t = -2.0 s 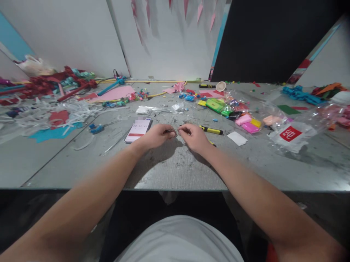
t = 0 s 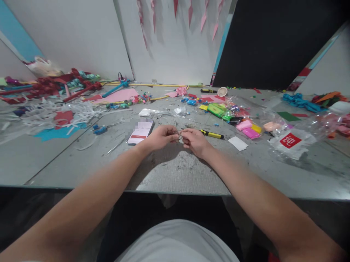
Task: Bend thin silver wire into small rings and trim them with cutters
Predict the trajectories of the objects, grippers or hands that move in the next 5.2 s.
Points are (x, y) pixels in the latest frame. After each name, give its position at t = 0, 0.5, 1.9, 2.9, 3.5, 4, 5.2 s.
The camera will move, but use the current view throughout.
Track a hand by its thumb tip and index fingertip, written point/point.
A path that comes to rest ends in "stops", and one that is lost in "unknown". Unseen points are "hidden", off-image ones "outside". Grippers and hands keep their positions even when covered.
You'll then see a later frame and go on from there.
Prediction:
thin silver wire piece: (180, 137) (180, 133) (180, 136) (169, 125) (167, 126) (168, 127) (176, 131)
yellow and black pliers: (202, 132) (202, 132) (202, 132) (189, 124) (184, 130) (186, 130) (201, 129)
left hand: (179, 136)/(177, 139) (177, 137)/(176, 139) (178, 139)/(179, 142) (171, 123)/(174, 128) (172, 126)/(172, 131) (172, 127)/(172, 133) (179, 127)/(175, 135)
right hand: (180, 133)/(181, 135) (180, 134)/(181, 137) (180, 134)/(184, 140) (197, 136)/(197, 126) (193, 139)/(189, 129) (196, 138)/(190, 131) (174, 135)/(177, 141)

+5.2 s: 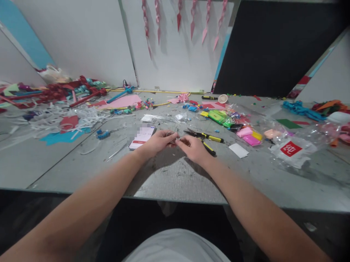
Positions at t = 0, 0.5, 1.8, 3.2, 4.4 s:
left hand: (181, 133)/(176, 141) (180, 142)/(177, 144) (177, 139)/(173, 142) (179, 139)/(177, 143) (179, 141)/(175, 145)
right hand: (176, 141)/(179, 147) (180, 140)/(184, 147) (180, 144)/(178, 143) (181, 139)/(185, 142) (180, 144)/(178, 140)

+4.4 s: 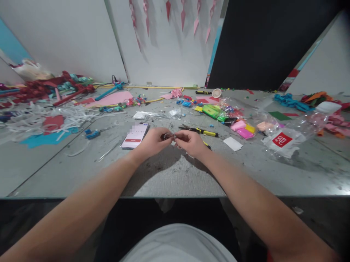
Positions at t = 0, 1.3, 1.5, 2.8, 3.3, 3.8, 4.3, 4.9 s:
left hand: (173, 138)/(169, 142) (175, 140)/(171, 144) (176, 139)/(172, 144) (176, 139)/(174, 141) (176, 137)/(174, 139) (177, 140)/(176, 141) (178, 138)/(175, 137) (176, 141)/(175, 136)
right hand: (174, 140)/(172, 137) (174, 141)/(174, 138) (174, 140)/(175, 139) (176, 137)/(180, 137) (174, 136)/(178, 137) (179, 140)/(179, 140) (176, 137)/(179, 137) (177, 139)/(177, 140)

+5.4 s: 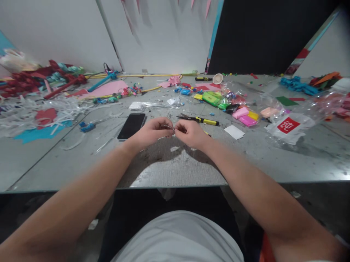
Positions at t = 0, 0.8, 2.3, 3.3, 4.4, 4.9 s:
right hand: (175, 131)/(178, 134) (177, 130)/(177, 130) (177, 135)/(174, 137) (171, 132)/(173, 130) (172, 133)/(171, 119) (171, 137)/(169, 129)

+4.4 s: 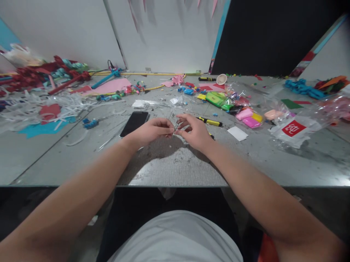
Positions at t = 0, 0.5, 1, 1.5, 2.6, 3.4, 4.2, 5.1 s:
thin silver wire piece: (176, 124) (174, 130) (176, 133) (177, 135) (177, 129) (178, 126) (172, 125) (172, 127)
left hand: (174, 131)/(172, 132) (174, 133)/(173, 133) (174, 137)/(175, 137) (171, 138)/(174, 138) (172, 132)/(174, 132) (174, 128)/(172, 131) (173, 129)/(173, 134) (174, 125)/(170, 132)
right hand: (175, 132)/(175, 118) (174, 136)/(172, 127) (174, 140)/(176, 135) (175, 140)/(180, 137) (176, 133)/(181, 130) (176, 128)/(180, 128) (176, 127)/(174, 127) (172, 130)/(173, 130)

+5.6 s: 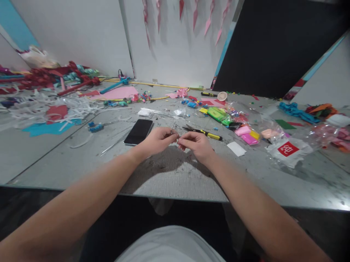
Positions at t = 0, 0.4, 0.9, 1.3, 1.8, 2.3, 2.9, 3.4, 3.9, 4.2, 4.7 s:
thin silver wire piece: (178, 139) (180, 139) (180, 139) (178, 131) (178, 134) (179, 136) (178, 135) (180, 136) (180, 138) (180, 134) (180, 134)
right hand: (178, 141)/(179, 142) (180, 141)/(184, 143) (181, 140)/(185, 141) (178, 139)/(183, 129) (178, 143)/(177, 130) (178, 142)/(180, 132) (179, 141)/(180, 131) (179, 141)/(181, 132) (178, 141)/(181, 139) (181, 138)/(182, 136) (179, 137)/(183, 141)

